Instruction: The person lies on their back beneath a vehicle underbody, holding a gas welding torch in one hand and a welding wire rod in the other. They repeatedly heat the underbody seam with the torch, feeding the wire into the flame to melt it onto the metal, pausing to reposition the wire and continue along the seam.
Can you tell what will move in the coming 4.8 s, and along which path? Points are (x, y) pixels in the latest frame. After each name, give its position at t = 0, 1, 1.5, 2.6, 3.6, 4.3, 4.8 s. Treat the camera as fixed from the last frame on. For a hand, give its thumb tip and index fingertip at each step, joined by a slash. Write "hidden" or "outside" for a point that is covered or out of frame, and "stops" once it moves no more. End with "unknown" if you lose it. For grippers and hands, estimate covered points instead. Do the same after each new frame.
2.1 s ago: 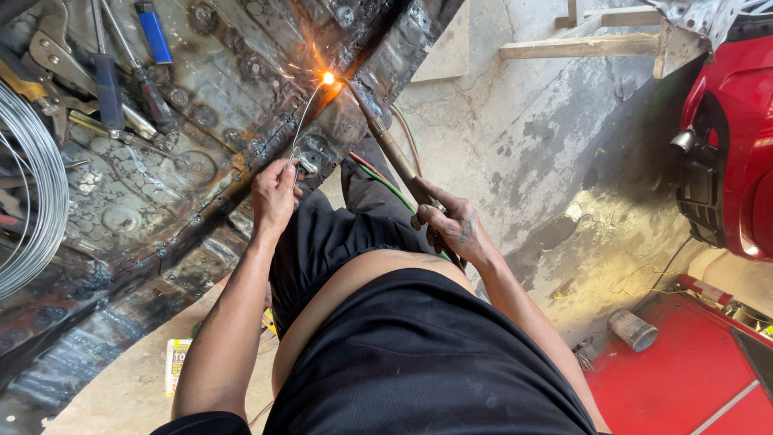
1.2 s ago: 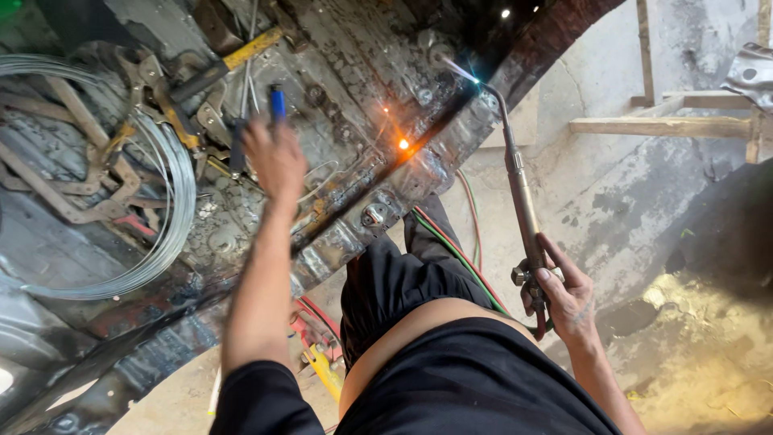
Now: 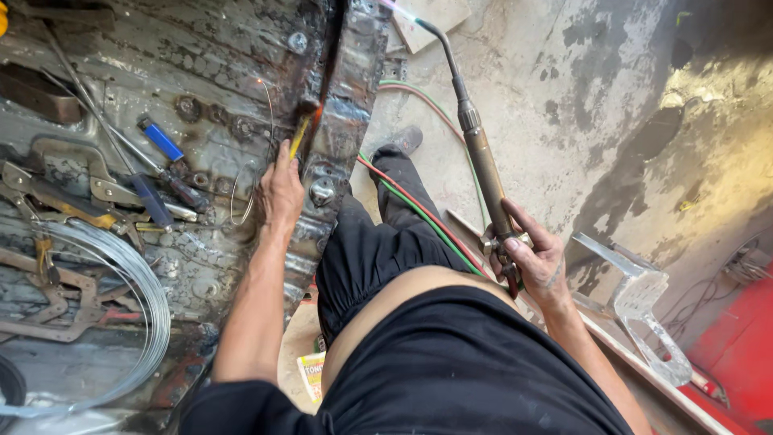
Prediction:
gas welding torch with hoses: (479, 153) (466, 154) (445, 161) (375, 170) (367, 161) stops
bent welding wire rod: (257, 175) (257, 175) (257, 175) (296, 179) (304, 173) stops
yellow-handled hammer: (295, 145) (297, 140) (184, 139) (180, 147) stops
left hand: (296, 155)/(286, 130) (299, 142)/(288, 121) (195, 139)/(177, 125) (297, 183)/(304, 171) (300, 187)/(305, 170) stops
right hand: (509, 242)/(508, 202) (500, 244)/(497, 204) (480, 244)/(479, 205) (407, 225)/(405, 191) (407, 212)/(402, 180) stops

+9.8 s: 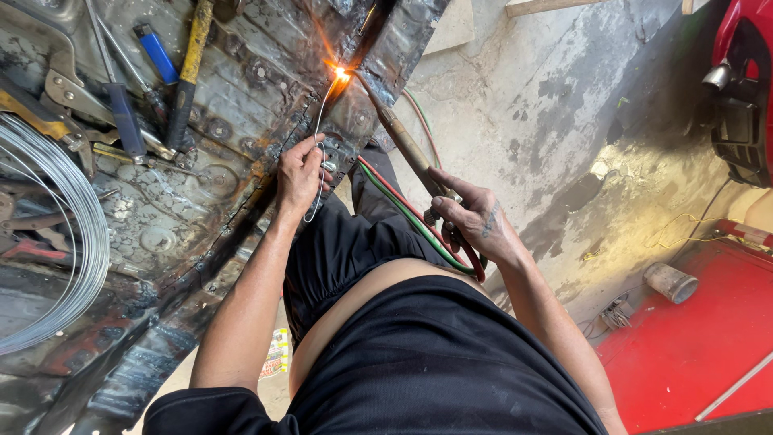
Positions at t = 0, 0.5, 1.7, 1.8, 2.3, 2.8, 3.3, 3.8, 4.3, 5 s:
left hand: (320, 144)/(328, 127) (321, 142)/(327, 125) (315, 148)/(323, 143) stops

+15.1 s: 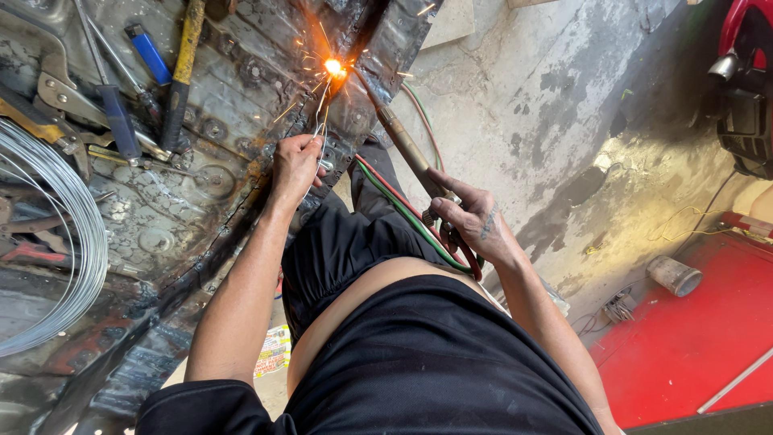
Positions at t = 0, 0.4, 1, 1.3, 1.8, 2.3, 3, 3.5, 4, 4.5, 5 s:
gas welding torch with hoses: (406, 144) (406, 142) (405, 142) (404, 142) (404, 142) (401, 144) (402, 141) (422, 135) (449, 140) stops
bent welding wire rod: (318, 124) (316, 123) (316, 122) (316, 122) (311, 123) (241, 130) (230, 140) stops
yellow-handled hammer: (184, 70) (184, 70) (184, 70) (184, 70) (184, 70) (184, 70) (177, 69) (269, 99) (308, 116) (309, 118) (305, 123)
left hand: (323, 132)/(330, 141) (321, 130)/(327, 141) (322, 128)/(329, 138) (322, 126)/(328, 137) (313, 130)/(319, 136) (243, 155)/(216, 126) (188, 89)/(158, 56) (270, 112)/(265, 124) (310, 121)/(303, 122) (309, 121)/(302, 125) (308, 126)/(301, 129)
right hand: (436, 202)/(430, 173) (437, 201)/(430, 172) (436, 201)/(430, 172) (435, 201)/(430, 171) (433, 202)/(427, 171) (433, 203)/(425, 172) (433, 201)/(426, 171) (450, 203)/(446, 170) (467, 216)/(466, 181) stops

